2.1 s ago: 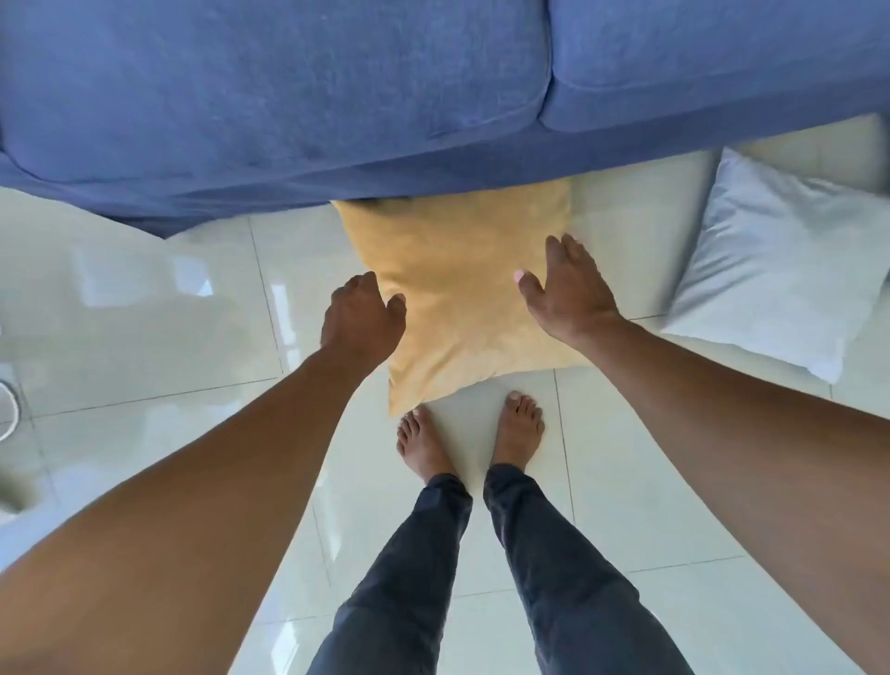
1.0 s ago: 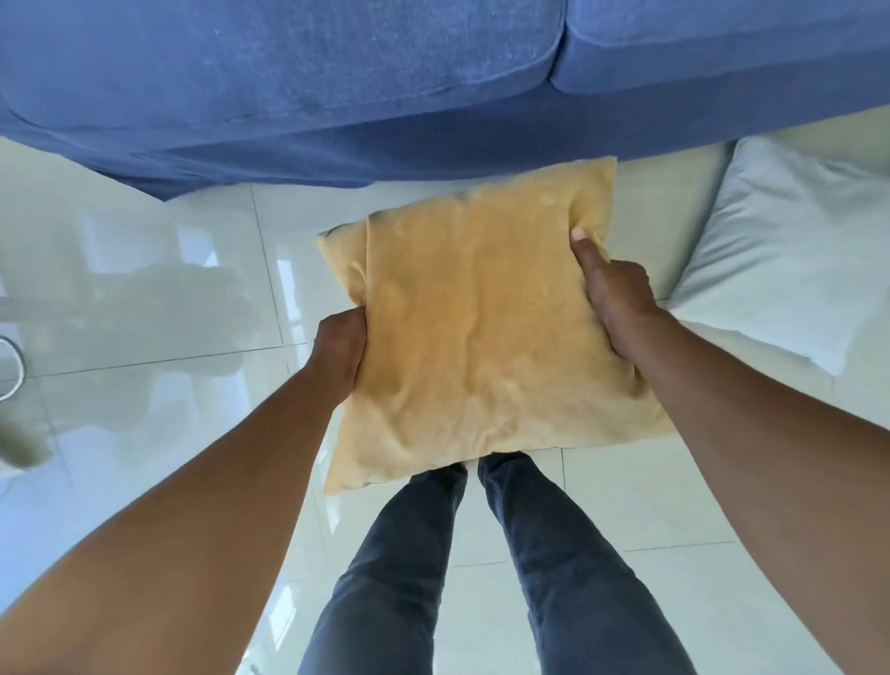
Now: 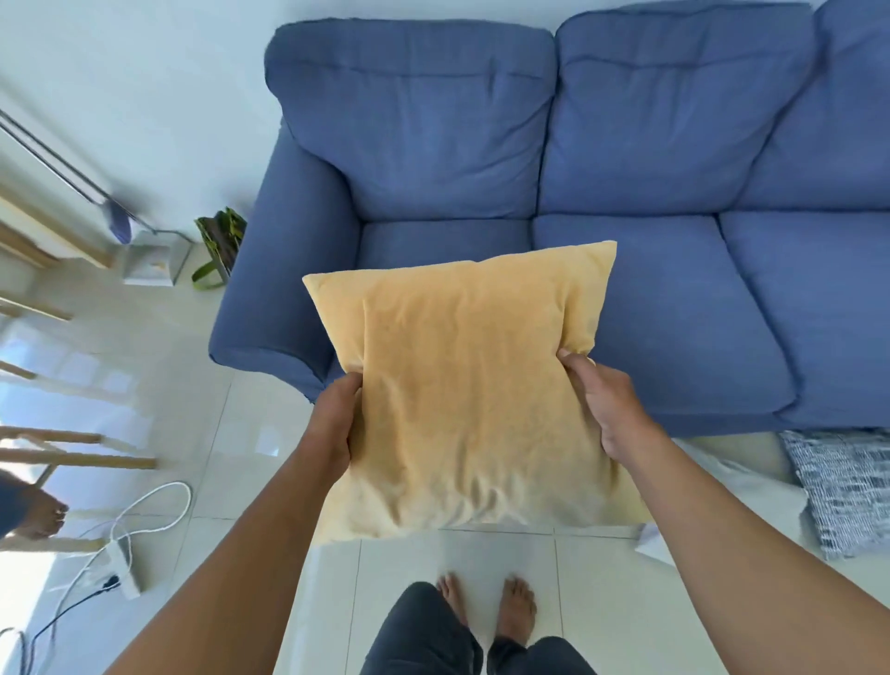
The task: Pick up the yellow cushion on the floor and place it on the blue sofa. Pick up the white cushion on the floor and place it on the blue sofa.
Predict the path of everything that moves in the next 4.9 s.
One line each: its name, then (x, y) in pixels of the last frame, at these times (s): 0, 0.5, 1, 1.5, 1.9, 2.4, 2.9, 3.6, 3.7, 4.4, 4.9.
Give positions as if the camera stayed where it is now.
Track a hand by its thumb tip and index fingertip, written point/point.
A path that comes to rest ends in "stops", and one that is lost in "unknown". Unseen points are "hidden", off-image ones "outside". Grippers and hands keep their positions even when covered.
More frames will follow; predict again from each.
yellow cushion: (470, 397) (435, 272) (419, 181) (426, 155) (429, 164) (426, 145) (424, 149) (442, 228) stops
left hand: (369, 379)/(391, 379) (348, 272)/(359, 287) (358, 187)/(363, 182) (378, 176)/(374, 172) (373, 179)/(373, 170) (357, 124)/(353, 122) (349, 121)/(344, 126) (426, 160)/(419, 151) (453, 167)/(447, 151) (716, 338)/(721, 299) (889, 440)/outside
right hand: (555, 347)/(549, 367) (504, 267)/(505, 258) (467, 182)/(473, 183) (467, 177)/(479, 161) (472, 180)/(486, 175) (499, 114)/(504, 110) (506, 118)/(507, 117) (511, 167)/(541, 160) (529, 179)/(563, 171) (781, 416)/(843, 430) outside

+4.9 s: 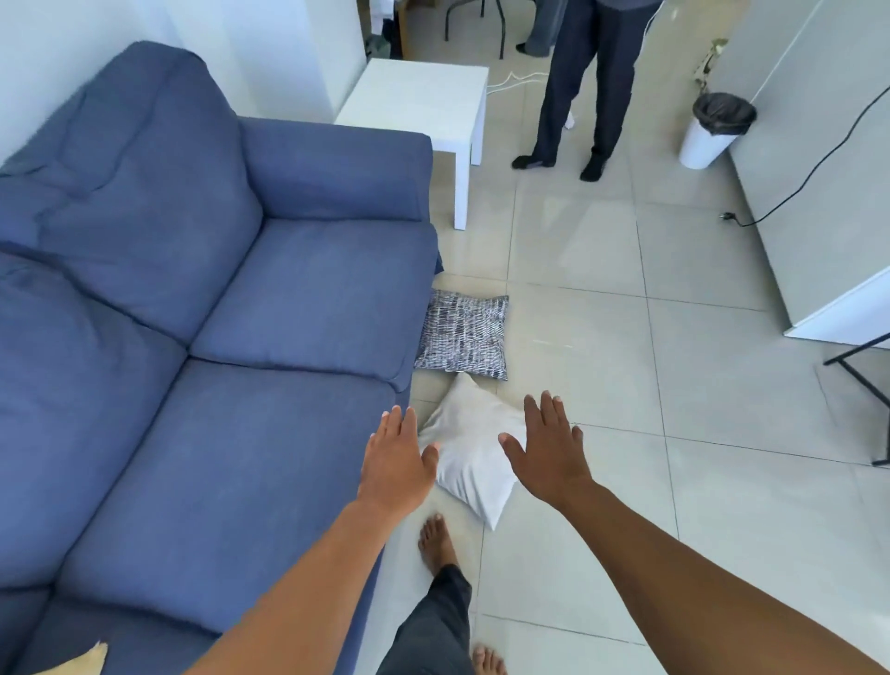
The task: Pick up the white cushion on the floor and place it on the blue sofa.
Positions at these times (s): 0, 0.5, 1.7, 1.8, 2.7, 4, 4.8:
white cushion: (476, 445) (476, 445) (487, 442) (492, 436) (417, 379) (128, 452) (149, 457)
left hand: (429, 440)/(403, 405) (465, 379)/(449, 360) (465, 405)/(460, 410) (466, 397)/(462, 403) (352, 352)/(347, 356) (31, 487)/(8, 505) (25, 493)/(25, 513)
right hand: (506, 432)/(532, 398) (512, 382)/(532, 367) (518, 416)/(526, 430) (524, 405)/(532, 420) (445, 304)/(455, 309) (75, 370)/(79, 355) (92, 363)/(104, 353)

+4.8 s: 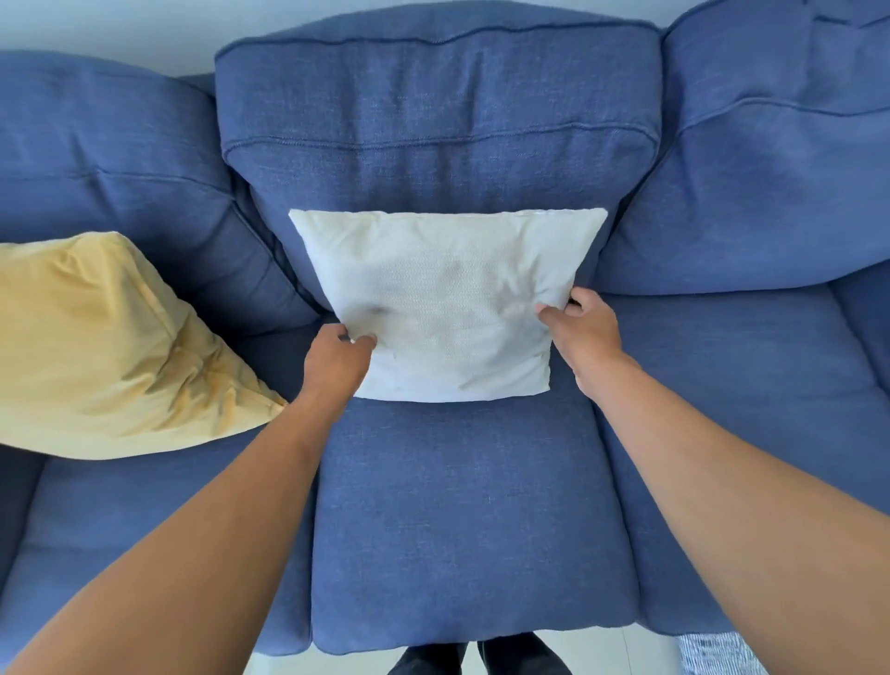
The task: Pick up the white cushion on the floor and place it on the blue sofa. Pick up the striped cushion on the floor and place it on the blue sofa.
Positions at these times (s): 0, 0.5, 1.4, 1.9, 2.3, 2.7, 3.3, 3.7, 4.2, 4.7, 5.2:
black and white striped cushion: (719, 654) (719, 654) (719, 654) (719, 654) (719, 654) (735, 604) (768, 647) outside outside outside outside
left hand: (371, 333)/(356, 330) (545, 459)/(516, 400) outside outside outside (787, 598)/(762, 563) (821, 630)/(786, 617) outside outside outside outside/(876, 360)
right hand: (537, 305)/(553, 294) (672, 465)/(735, 432) outside outside outside outside outside outside outside outside outside

